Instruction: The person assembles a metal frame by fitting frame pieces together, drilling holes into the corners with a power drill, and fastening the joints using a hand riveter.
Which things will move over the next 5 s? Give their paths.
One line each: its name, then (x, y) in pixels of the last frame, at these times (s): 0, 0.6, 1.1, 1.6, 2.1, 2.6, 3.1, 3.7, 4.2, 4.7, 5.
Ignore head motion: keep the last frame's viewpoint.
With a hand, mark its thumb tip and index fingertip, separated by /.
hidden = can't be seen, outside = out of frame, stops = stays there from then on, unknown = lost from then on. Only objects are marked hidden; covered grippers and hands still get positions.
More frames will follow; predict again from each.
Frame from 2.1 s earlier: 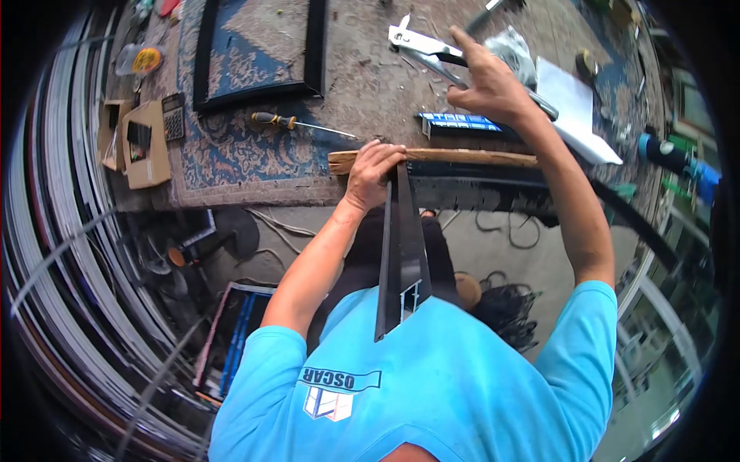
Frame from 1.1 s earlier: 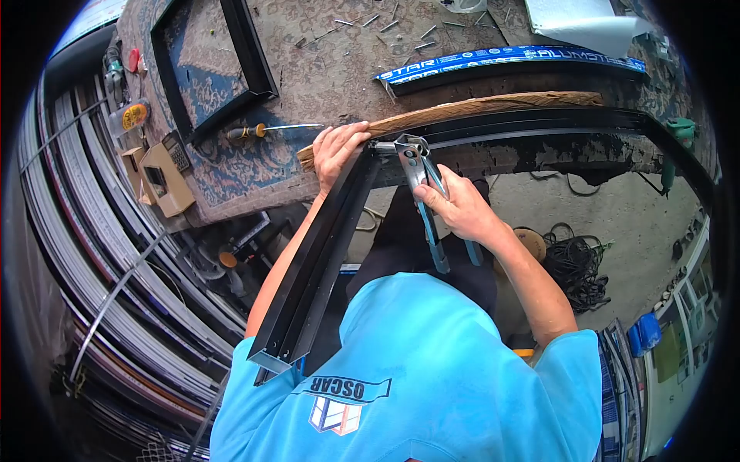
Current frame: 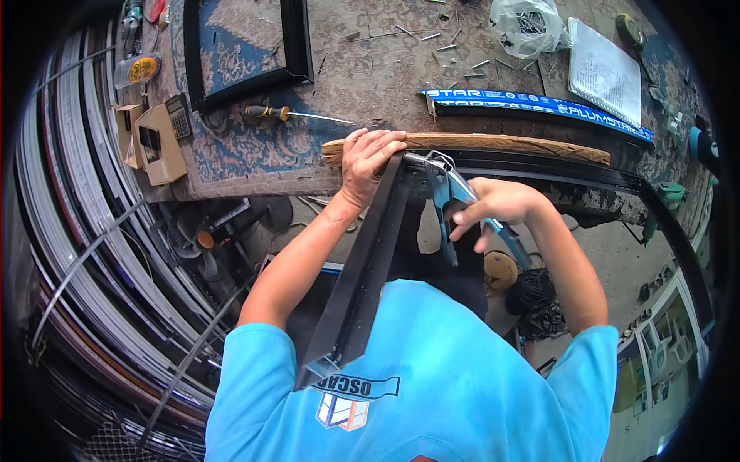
steel hand riveter: (447, 191) (443, 192) (442, 195) (443, 192) (451, 187) (428, 59) (427, 47) stops
three-sided black aluminium frame with blue film: (520, 164) (521, 164) (523, 166) (523, 165) (521, 166) (540, 168) (531, 167) (550, 170) (558, 165) (555, 177) (543, 170)
left hand: (400, 157)/(402, 145) (402, 157)/(402, 144) (400, 157)/(402, 144) (401, 155)/(401, 144) (403, 158)/(405, 147) (401, 156)/(403, 144) (401, 165)/(400, 141) (406, 176)/(393, 153) (405, 178)/(392, 163) (406, 182)/(395, 170) (405, 184)/(388, 173)
right hand: (451, 212)/(459, 216) (434, 215)/(428, 212) (427, 220)/(444, 228) (437, 217)/(429, 215) (427, 208)/(454, 214) (417, 62)/(411, 44) (484, 174)/(480, 144) (486, 159)/(481, 140) (486, 164)/(481, 152) (609, 231)/(607, 237) (649, 190)/(662, 188)

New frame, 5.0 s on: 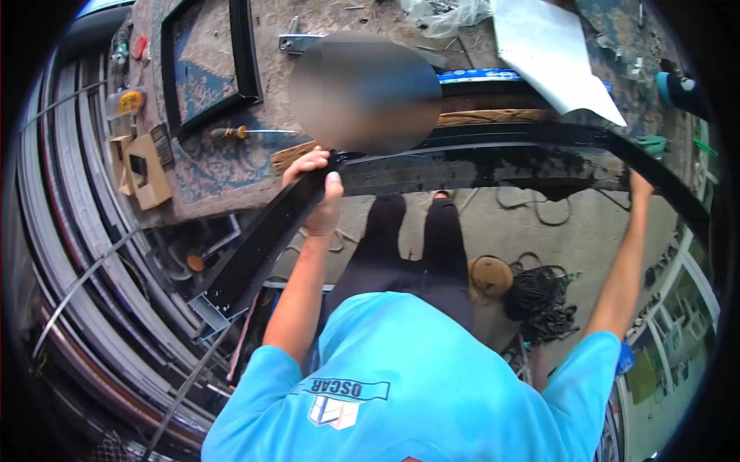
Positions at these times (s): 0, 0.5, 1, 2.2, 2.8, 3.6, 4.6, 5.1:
three-sided black aluminium frame with blue film: (474, 136) (469, 135) (459, 135) (448, 133) (446, 131) (447, 132) (445, 132) (459, 134)
green power drill: (650, 148) (645, 243) (462, 193) (430, 148) (422, 145) (416, 150) (392, 151) (411, 156)
right hand: (628, 154)/(642, 149) (647, 257)/(642, 240) (490, 214)/(473, 186) (453, 164)/(441, 156) (449, 163)/(439, 148) (443, 191)/(431, 146) (427, 190)/(417, 146) (437, 195)/(424, 145)

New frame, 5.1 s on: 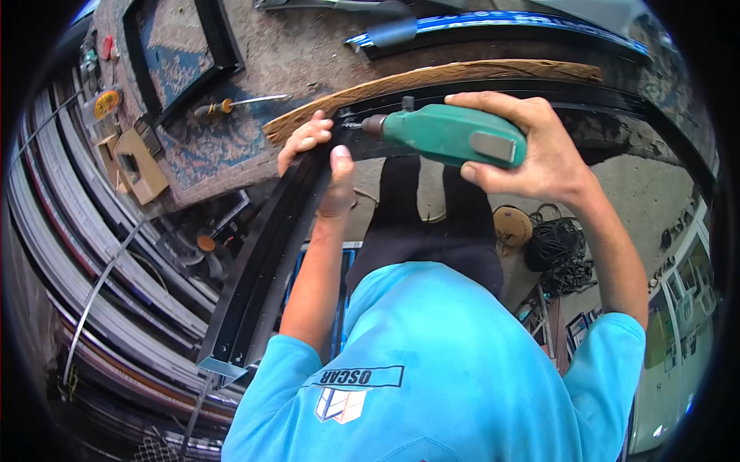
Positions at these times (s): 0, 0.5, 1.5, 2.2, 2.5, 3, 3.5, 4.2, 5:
steel hand riveter: (324, 3) (324, 3) (324, 3) (324, 3) (324, 3) (324, 3) outside (533, 234) (441, 130)
three-sided black aluminium frame with blue film: (491, 89) (524, 94) (505, 101) (459, 99) (458, 109) (475, 111) (442, 110) (473, 106) (467, 114)
green power drill: (451, 135) (685, 253) (684, 103) stops
small silver rivet: hidden hidden hidden hidden (311, 93) (324, 108) (321, 105) (326, 110) (332, 117)
left hand: (341, 150)/(309, 140) (339, 148)/(312, 135) (354, 152)/(321, 134) (355, 154)/(322, 126) (353, 152)/(316, 119) (355, 152)/(320, 121) (354, 153)/(320, 124) (359, 152)/(327, 125) (359, 152)/(327, 133)
right hand: (472, 171)/(452, 104) (669, 244)/(679, 234) outside outside (308, 91)/(309, 92) (325, 101)/(320, 99) outside (549, 264)/(544, 243) (467, 176)/(436, 155)

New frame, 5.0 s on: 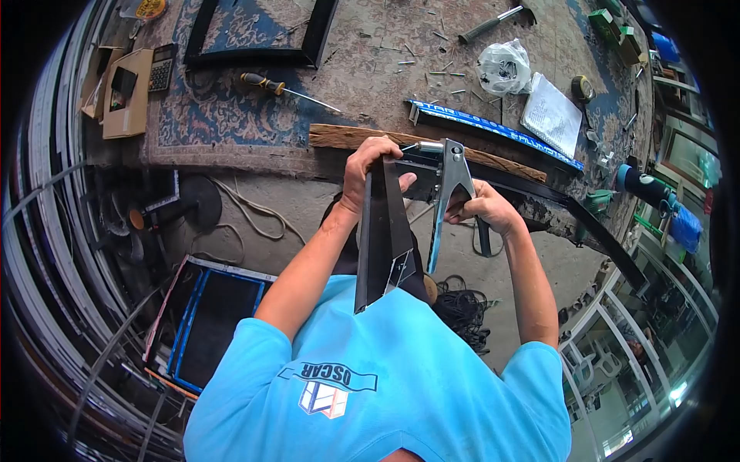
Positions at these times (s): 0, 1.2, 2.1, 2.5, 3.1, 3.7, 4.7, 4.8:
steel hand riveter: (453, 185) (458, 179) (452, 180) (452, 192) (422, 194) (411, 194) stops
small silver rivet: (407, 148) (407, 148) (400, 151) (423, 146) (399, 153) hidden hidden hidden
right hand: (468, 214)/(448, 198) (473, 207)/(455, 195) (470, 211)/(452, 194) (453, 195)/(433, 184) (429, 189)/(421, 200) (413, 193)/(411, 200) (408, 204)/(412, 205) (415, 203)/(408, 201)

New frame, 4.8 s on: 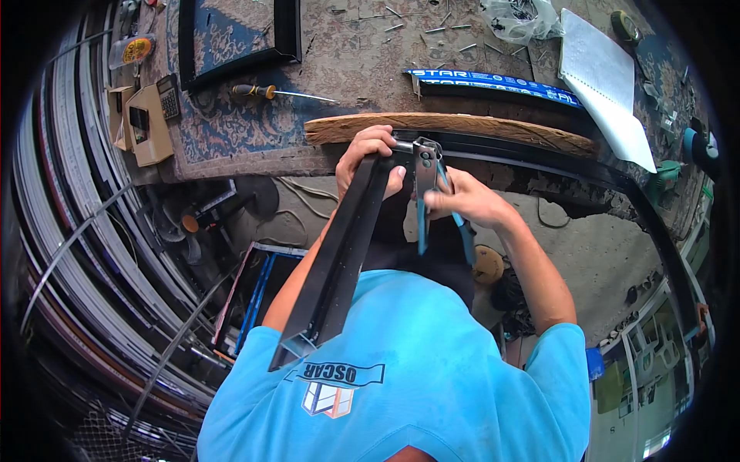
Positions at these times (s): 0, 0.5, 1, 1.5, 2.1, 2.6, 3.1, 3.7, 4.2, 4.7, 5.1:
steel hand riveter: (429, 182) (429, 183) (430, 187) (431, 187) (431, 185) (431, 184) (454, 176) (535, 264) (460, 316) (510, 295) (536, 251)
three-sided black aluminium frame with blue film: (509, 152) (509, 153) (510, 153) (507, 153) (511, 151) (516, 152) (521, 150) (512, 123) (513, 74) (529, 83) (529, 83)
left hand: (402, 172)/(387, 150) (402, 174)/(389, 153) (403, 172)/(389, 151) (401, 169)/(389, 149) (400, 169)/(395, 140) (399, 167)/(392, 142) (401, 168)/(392, 135) (396, 73)/(383, 50) (396, 42)/(385, 40) (517, 239)/(519, 231) (526, 179)/(529, 174)
right hand: (423, 198)/(422, 193) (415, 201)/(416, 207) (427, 221)/(419, 212) (429, 211)/(418, 216) (423, 221)/(424, 218) (414, 195)/(413, 201) (435, 195)/(447, 201) (509, 269)/(508, 275) (451, 319)/(450, 324) (502, 298)/(499, 304) (537, 243)/(527, 245)

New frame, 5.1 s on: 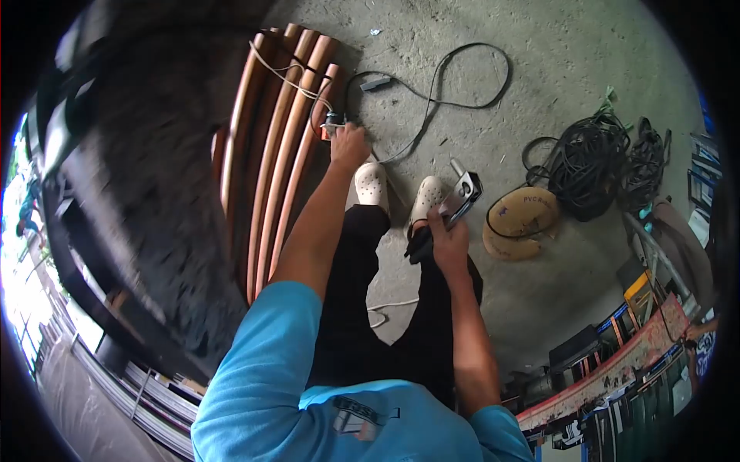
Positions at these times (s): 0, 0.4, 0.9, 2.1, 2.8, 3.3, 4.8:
steel hand riveter: (454, 208) (469, 167) (470, 195) outside outside stops
dark riveter handle grip: (376, 83) (376, 83) (383, 130) outside outside outside outside
left hand: (365, 145)/(364, 135) (374, 97)/(377, 90) (367, 135)/(377, 126) outside outside outside outside
right hand: (429, 211)/(433, 223) (467, 150)/(451, 166) (479, 161)/(459, 175) unknown

